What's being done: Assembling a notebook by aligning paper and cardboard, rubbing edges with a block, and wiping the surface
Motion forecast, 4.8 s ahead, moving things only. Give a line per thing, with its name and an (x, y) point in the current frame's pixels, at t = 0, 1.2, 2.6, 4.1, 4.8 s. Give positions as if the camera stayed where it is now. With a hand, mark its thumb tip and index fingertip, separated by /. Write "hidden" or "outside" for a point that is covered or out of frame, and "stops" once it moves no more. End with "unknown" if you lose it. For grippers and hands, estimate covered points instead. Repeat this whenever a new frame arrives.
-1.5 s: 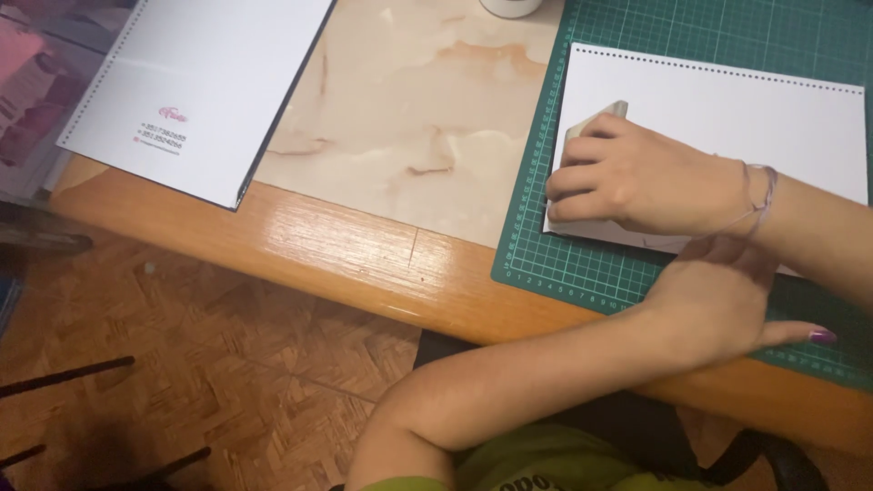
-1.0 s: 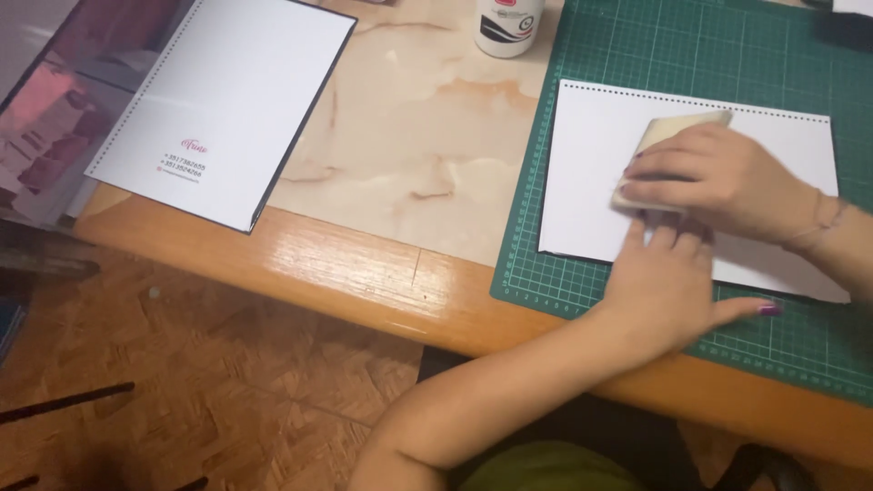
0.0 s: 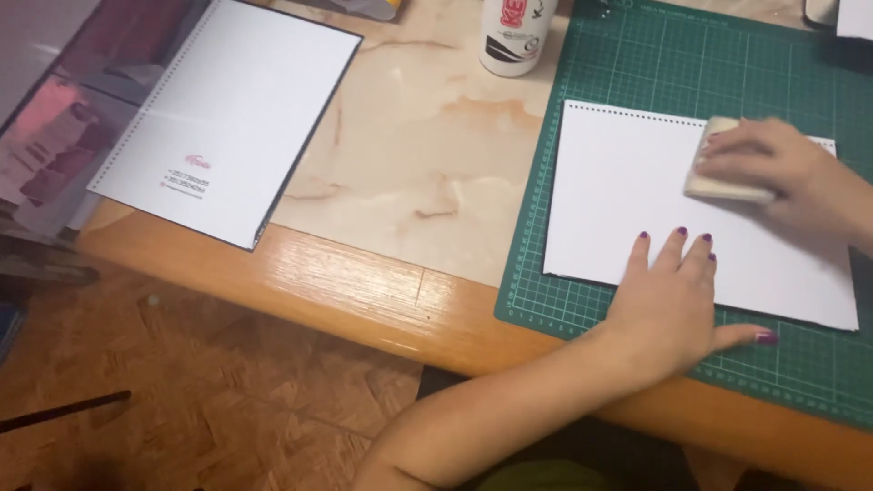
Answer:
beige rubbing block: (730, 162) (591, 121) (579, 149) (560, 266) (576, 270)
left hand: (773, 334)/(710, 246) (769, 328)/(707, 246) (695, 275)/(672, 238) (596, 133)/(622, 115) (597, 132)/(623, 114)
right hand: (740, 188)/(701, 171) (615, 131)/(571, 138) (609, 159)/(597, 158) (575, 267)/(560, 268) (585, 267)/(574, 277)

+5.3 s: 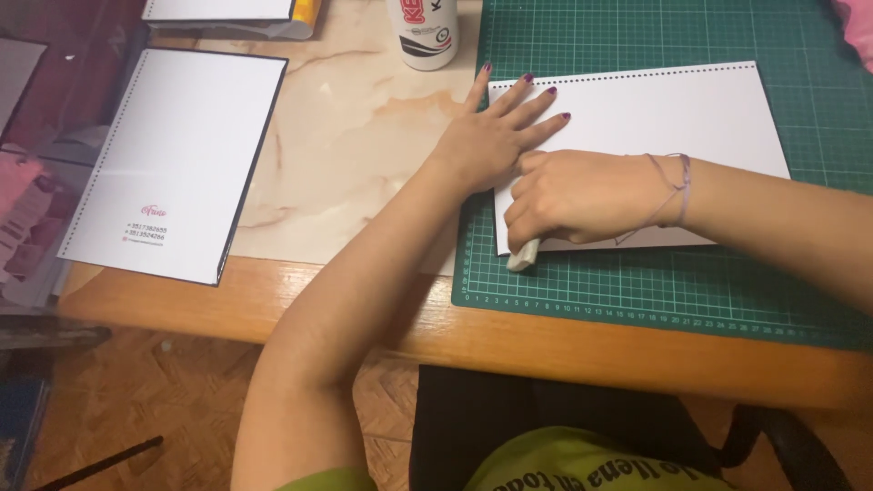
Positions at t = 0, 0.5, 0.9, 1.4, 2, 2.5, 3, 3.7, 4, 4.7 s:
beige rubbing block: (524, 251) (566, 250) (638, 252) (699, 248) (712, 250) (755, 247) (796, 246) outside outside outside
pink, green and white cloth: (857, 30) (857, 30) (857, 30) (857, 30) (857, 30) (857, 30) (857, 30) (857, 30) (857, 30) outside
left hand: (547, 157)/(566, 118) (547, 158)/(565, 117) (547, 160)/(566, 117) (548, 161)/(568, 115) (676, 174)/(707, 137) (681, 167)/(717, 136) unknown
right hand: (526, 246)/(526, 262) (576, 237)/(568, 255) (649, 251)/(639, 261) (721, 251)/(700, 257) (744, 238)/(720, 260) (784, 233)/(759, 251) (828, 233)/(797, 253) outside/(869, 163) outside outside

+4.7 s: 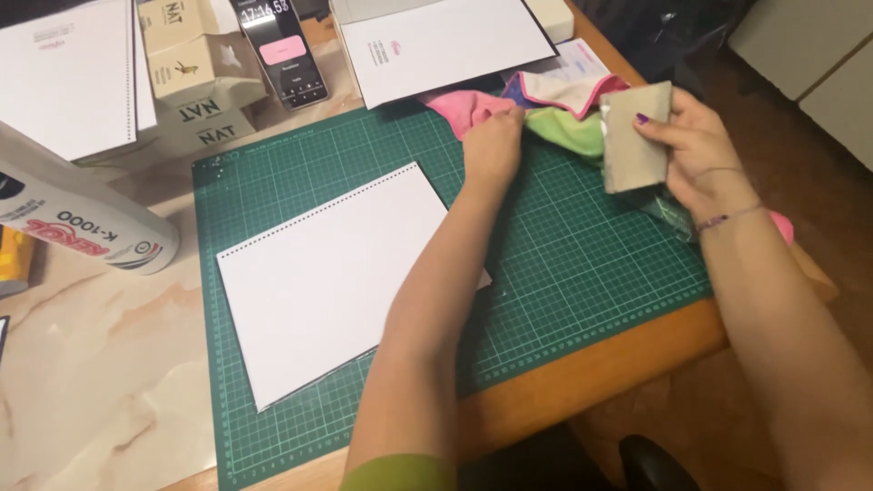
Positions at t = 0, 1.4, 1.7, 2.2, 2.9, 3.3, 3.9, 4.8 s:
beige rubbing block: (636, 138) (518, 173) (552, 170) hidden hidden hidden hidden hidden
white hole-punched notebook cover: (345, 278) (345, 278) (345, 278) (345, 278) (345, 278) (345, 278) (345, 278) (298, 278)
pink, green and white cloth: (573, 123) (627, 122) (597, 109) (563, 136) (509, 192) (502, 223) (529, 189) (534, 155)
left hand: (513, 126)/(518, 126) (560, 75)/(571, 68) (536, 96)/(541, 81) (555, 232)/(565, 204) (383, 131)/(437, 123) (453, 186)/(460, 166) (418, 207)/(440, 195) (375, 227)/(364, 189)
right hand: (633, 125)/(637, 93) (518, 198)/(526, 165) (645, 81)/(659, 41) (610, 27)/(606, 33) (490, 124)/(432, 122) (463, 173)/(472, 139) (555, 93)/(574, 86) (407, 147)/(384, 153)

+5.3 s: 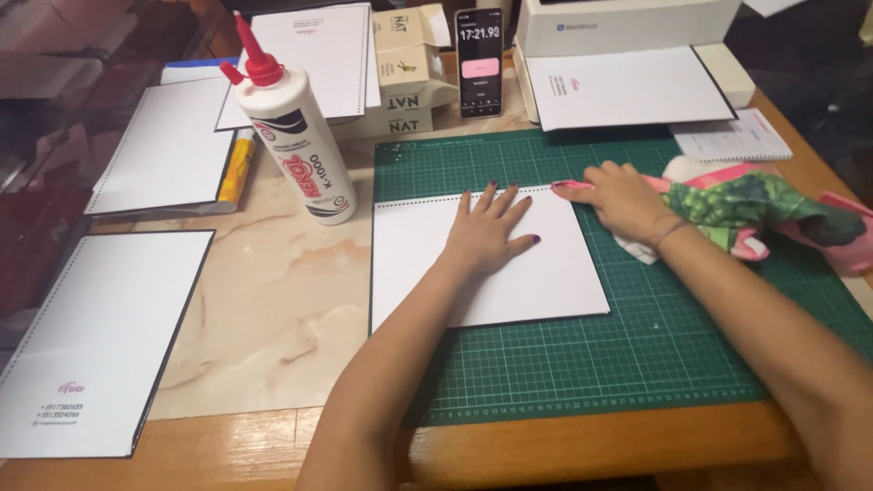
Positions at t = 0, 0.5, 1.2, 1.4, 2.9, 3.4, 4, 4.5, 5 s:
pink, green and white cloth: (737, 207) (734, 203) (724, 250) (729, 248) (710, 243) (669, 250) (606, 256) (581, 268) (585, 263)
left hand: (536, 235)/(527, 200) (534, 235)/(527, 199) (533, 237)/(526, 201) (533, 238)/(527, 201) (542, 218)/(531, 184) (450, 249)/(455, 214) (446, 245)/(447, 210) stops
right hand: (588, 197)/(557, 196) (583, 205)/(552, 206) (577, 309)/(544, 314) (594, 318)/(564, 319) (549, 307)/(520, 306) (532, 305)/(504, 309) (480, 318)/(456, 314) (425, 332)/(404, 324) (451, 315)/(426, 322)

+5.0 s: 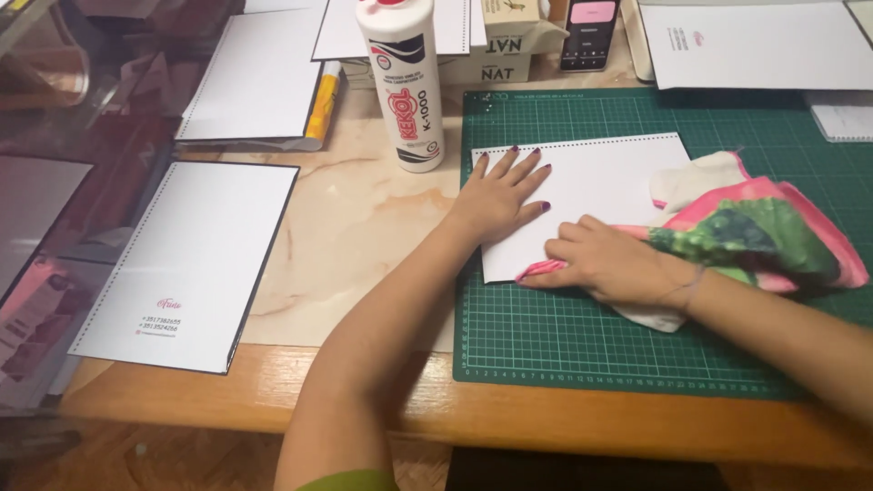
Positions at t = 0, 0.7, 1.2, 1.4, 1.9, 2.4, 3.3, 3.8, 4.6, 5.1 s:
white hole-punched notebook cover: (587, 205) (587, 205) (587, 205) (587, 205) (587, 205) (587, 205) (619, 200) (625, 200) (614, 181) (602, 152)
pink, green and white cloth: (730, 232) (733, 232) (729, 229) (706, 224) (714, 217) (691, 172) (784, 209) (790, 208) (805, 197) (804, 209)
left hand: (549, 201)/(548, 168) (562, 200)/(563, 165) (606, 317)/(588, 267) (602, 315)/(583, 275) (610, 320)/(585, 271) (612, 320)/(587, 270) (495, 203)/(488, 175) (520, 191)/(497, 163) (529, 180)/(526, 173) (511, 166)/(509, 161)
right hand: (556, 275)/(526, 280) (581, 254)/(548, 254) (554, 228)/(567, 235) (539, 263)/(513, 272) (535, 256)/(505, 267) (517, 160)/(486, 161) (780, 179)/(720, 157) (755, 197)/(711, 165) (809, 159)/(804, 120) (857, 185)/(821, 155)

